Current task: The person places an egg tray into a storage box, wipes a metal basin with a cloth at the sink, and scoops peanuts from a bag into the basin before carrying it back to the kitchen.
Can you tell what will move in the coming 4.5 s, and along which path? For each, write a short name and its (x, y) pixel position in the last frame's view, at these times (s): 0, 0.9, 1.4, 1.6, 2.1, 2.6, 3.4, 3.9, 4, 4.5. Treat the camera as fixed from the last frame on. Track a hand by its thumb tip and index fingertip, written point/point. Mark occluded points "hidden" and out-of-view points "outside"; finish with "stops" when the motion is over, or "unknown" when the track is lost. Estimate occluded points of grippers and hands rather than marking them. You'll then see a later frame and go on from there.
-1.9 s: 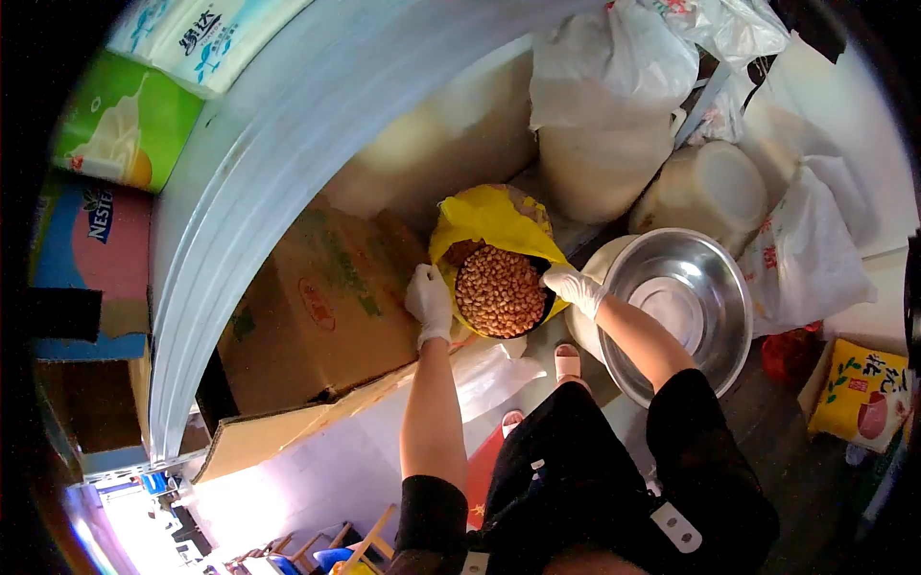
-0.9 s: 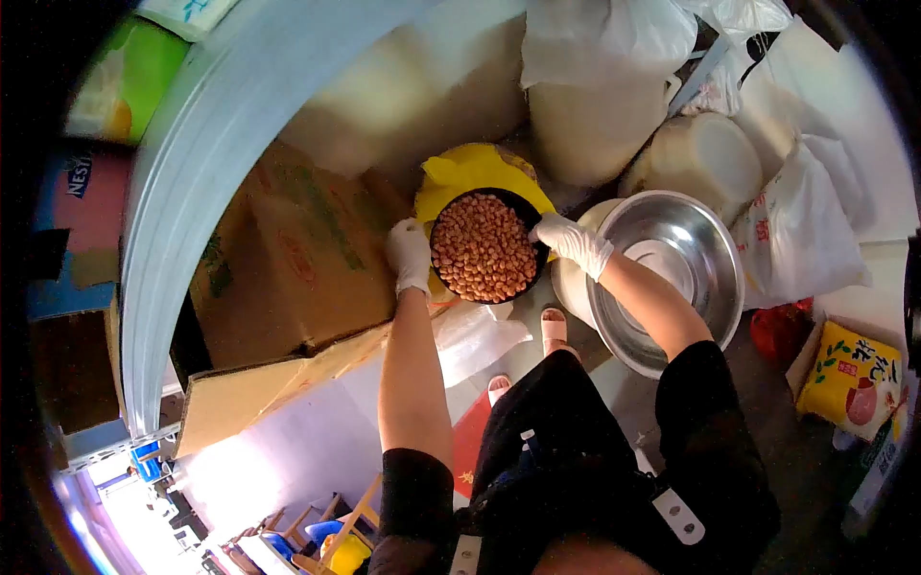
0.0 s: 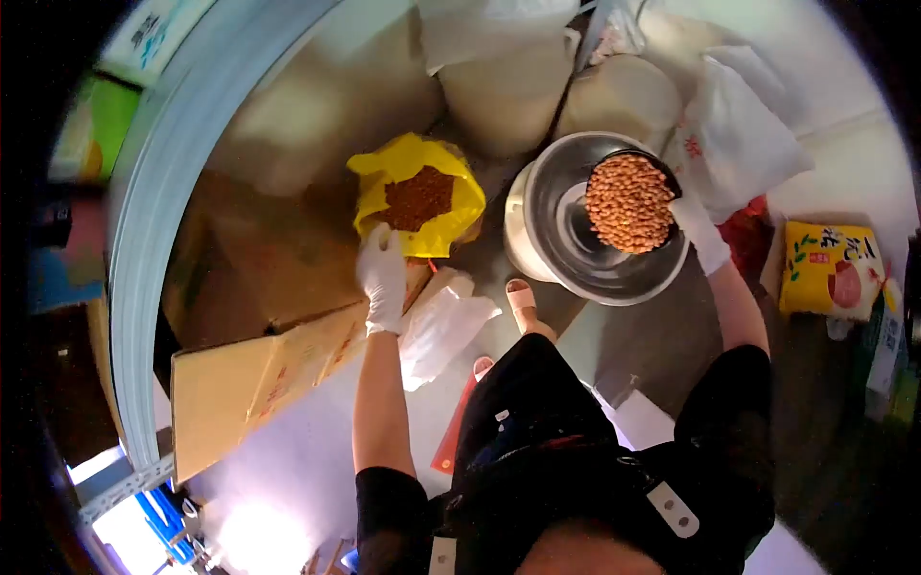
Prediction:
black plastic bowl: (633, 201) (430, 174) (431, 193) (431, 198) (432, 208) (432, 210) (431, 214) (443, 220) (440, 220) (432, 222)
left hand: (394, 232)/(386, 226) (413, 242)/(413, 257) (402, 250)/(399, 257) (400, 250)/(401, 258) (410, 252)/(406, 257) (408, 247)/(410, 261) (391, 244)/(380, 237) (384, 217)/(382, 215) (375, 219)/(367, 200) (376, 243)/(356, 213)
right hand: (674, 208)/(672, 185) (488, 183)/(463, 151) (400, 167)/(390, 160) (413, 171)/(407, 164) (428, 187)/(427, 179) (443, 200)/(444, 190) (471, 223)/(477, 212) (485, 231)/(493, 219) (483, 229)/(490, 218) (478, 217)/(481, 209)

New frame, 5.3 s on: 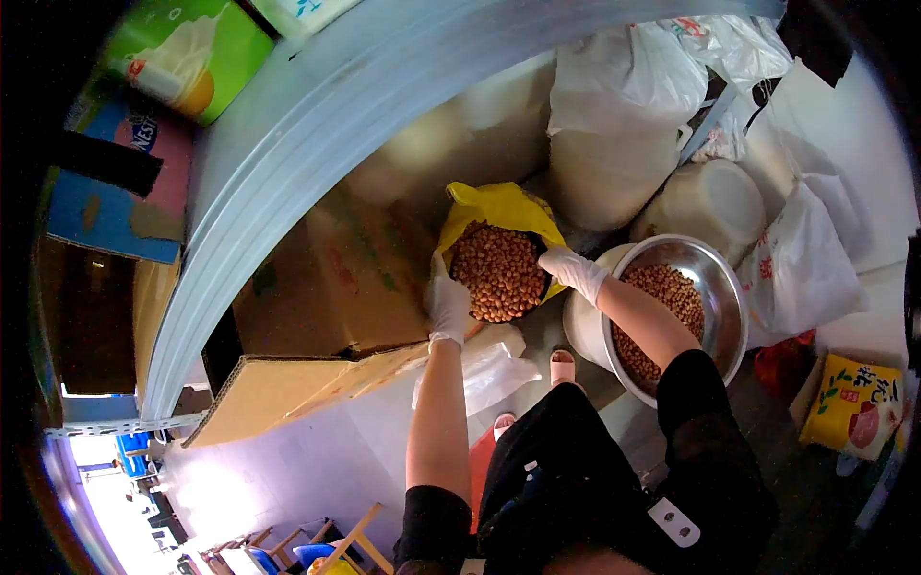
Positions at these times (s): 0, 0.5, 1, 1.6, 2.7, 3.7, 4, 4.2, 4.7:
black plastic bowl: (499, 273) (502, 273) (522, 274) (704, 304) (528, 256) hidden hidden hidden hidden
left hand: (454, 283)/(442, 256) (440, 269)/(433, 253) (438, 269)/(439, 252) (447, 266)/(447, 249) (496, 311)/(476, 290) (480, 301)/(475, 306) (481, 296)/(480, 304) (482, 294)/(481, 303) (488, 312)/(479, 316)
right hand: (554, 265)/(556, 263) (555, 267)/(556, 262) (568, 264)/(569, 264) (741, 317)/(740, 297) (591, 277)/(570, 240) (510, 226)/(509, 217) (517, 238)/(517, 229) (520, 242)/(520, 234) (530, 253)/(531, 245)

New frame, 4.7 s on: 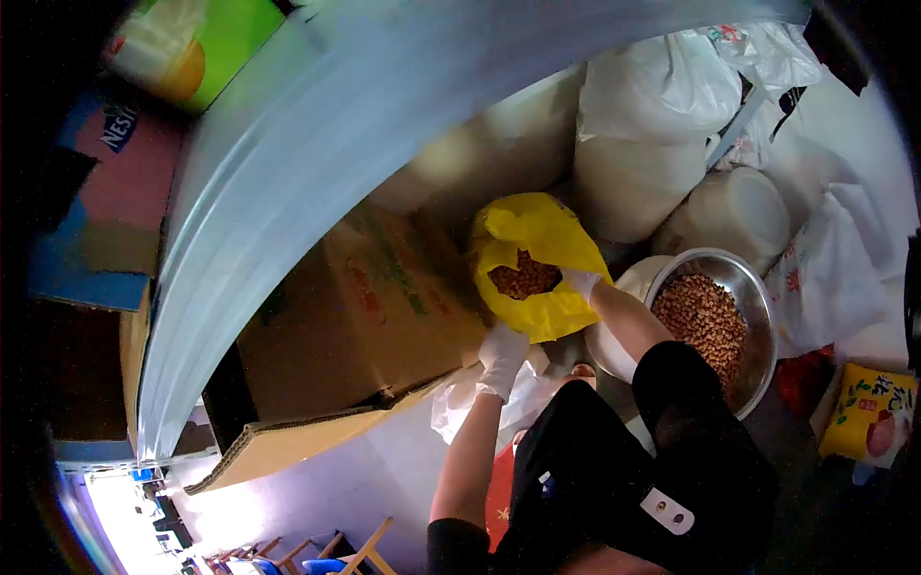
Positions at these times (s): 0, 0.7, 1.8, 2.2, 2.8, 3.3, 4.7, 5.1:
black plastic bowl: hidden (545, 293) (560, 312) (556, 310) (550, 295) (552, 303) (736, 325) (757, 322)
left hand: (519, 331)/(509, 335) (519, 327)/(503, 323) (529, 348)/(520, 346) (526, 351)/(518, 347) (519, 342)/(516, 340) (515, 345)/(514, 335) (509, 338)/(509, 335) (507, 339)/(510, 336)
right hand: (559, 267)/(560, 259) (580, 310)/(582, 302) (595, 339)/(602, 331) (587, 330)/(586, 320) (587, 321)/(587, 307) (590, 309)/(592, 309) (767, 345)/(769, 334) (781, 350)/(789, 317)

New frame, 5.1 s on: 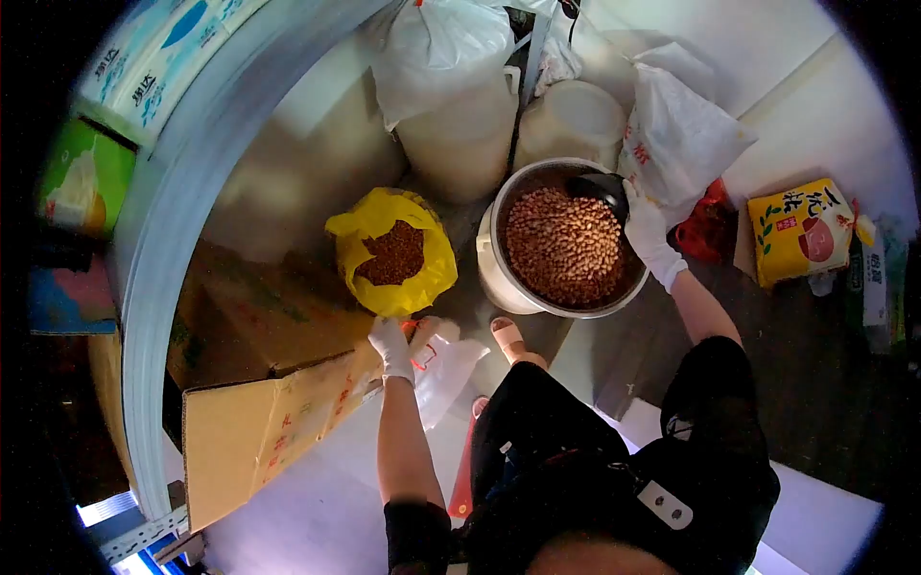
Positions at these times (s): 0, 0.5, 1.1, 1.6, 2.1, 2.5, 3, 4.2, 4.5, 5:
black plastic bowl: (599, 198) (541, 165) (375, 259) (376, 246) (403, 259) (397, 258) (408, 276) (602, 204) (615, 184) (376, 271)
red string: (409, 328) (410, 320) (401, 317) (403, 319) (406, 311) hidden hidden (416, 348) (418, 340) (408, 331)
left hand: (390, 317)/(392, 314) (386, 308)/(393, 312) (378, 306)/(382, 304) (383, 307)/(387, 307) (387, 302)/(392, 304) (392, 305)/(393, 307) (408, 321)/(407, 323) (402, 326)/(408, 331) (400, 316)/(405, 322) (407, 304)/(404, 308)
right hand: (636, 211)/(627, 180) (595, 187)/(577, 141) (391, 250)/(372, 241) (378, 244)/(380, 237) (396, 242)/(397, 235) (421, 246)/(421, 239) (452, 284)/(455, 278) (638, 219)/(638, 190) (654, 212)/(644, 172) (419, 265)/(388, 250)

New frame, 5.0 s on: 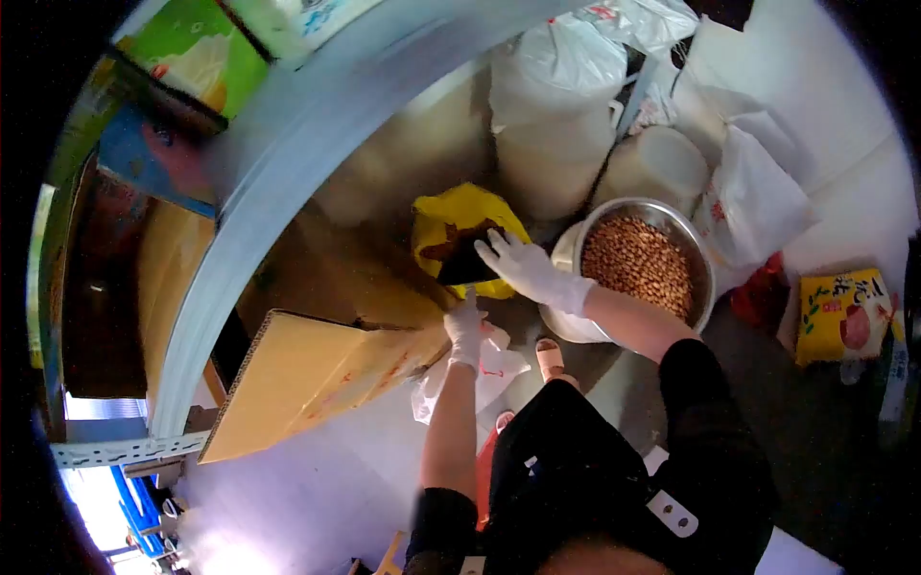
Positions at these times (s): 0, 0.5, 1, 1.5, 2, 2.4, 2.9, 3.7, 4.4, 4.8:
black plastic bowl: (471, 257) (453, 251) (463, 233) (463, 233) (463, 233) (463, 233) hidden hidden hidden hidden
red string: (474, 325) (466, 314) (476, 310) (497, 336) (533, 258) (531, 257) (529, 256) (494, 178) hidden hidden
left hand: (479, 299)/(473, 303) (448, 277)/(451, 278) (473, 283)/(481, 283) (494, 288)/(503, 283) (475, 271)/(448, 258) (469, 248)/(447, 234) (456, 233)/(437, 221) (455, 230)/(443, 218) (457, 232)/(447, 226) (460, 230)/(448, 225)
right hand: (511, 263)/(486, 240) (472, 237)/(470, 224) (484, 293)/(479, 275) (511, 320)/(503, 310) (503, 219)/(491, 171) (464, 195)/(466, 188) (464, 219)/(458, 215) (497, 164)/(497, 160) (471, 198)/(471, 196) (484, 220)/(487, 218)

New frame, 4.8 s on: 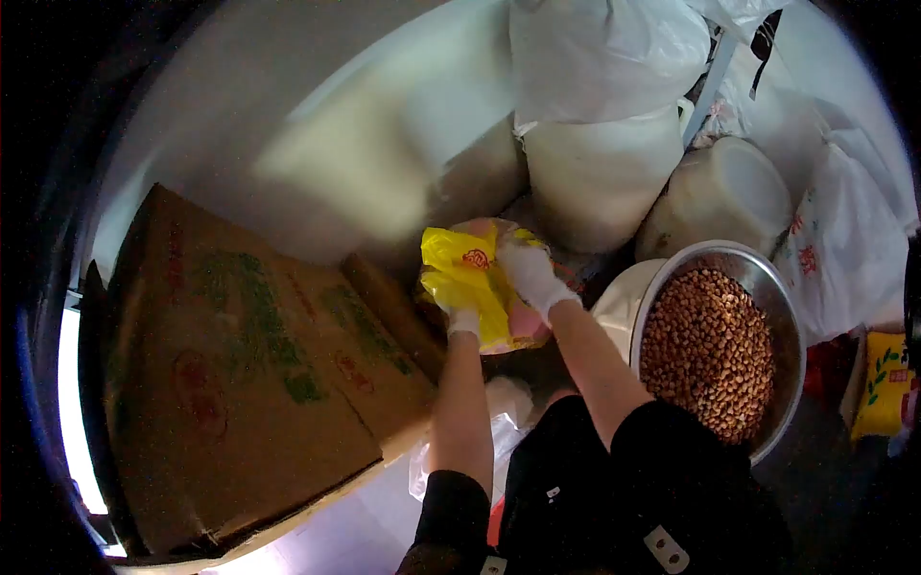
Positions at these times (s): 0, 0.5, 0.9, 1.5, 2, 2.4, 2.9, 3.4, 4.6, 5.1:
red string: hidden (525, 352) (519, 350) (518, 343) (536, 340) (551, 331) (508, 278) (505, 257) hidden hidden
left hand: (471, 274)/(456, 265) (476, 271)/(466, 262) (458, 299)/(451, 298) (489, 315)/(487, 318) (520, 297)/(508, 286) (498, 298)/(497, 294) (441, 298)/(452, 290) (427, 267)/(442, 261) (467, 263)/(476, 263) (461, 254)/(461, 258)
right hand: (504, 263)/(509, 258) (487, 298)/(495, 286) (479, 280)/(494, 271) (473, 282)/(473, 270) (483, 289)/(483, 277) (491, 279)/(490, 273) (518, 273)/(524, 272) (515, 238)/(513, 241) (460, 218)/(464, 205) (480, 259)/(480, 260)

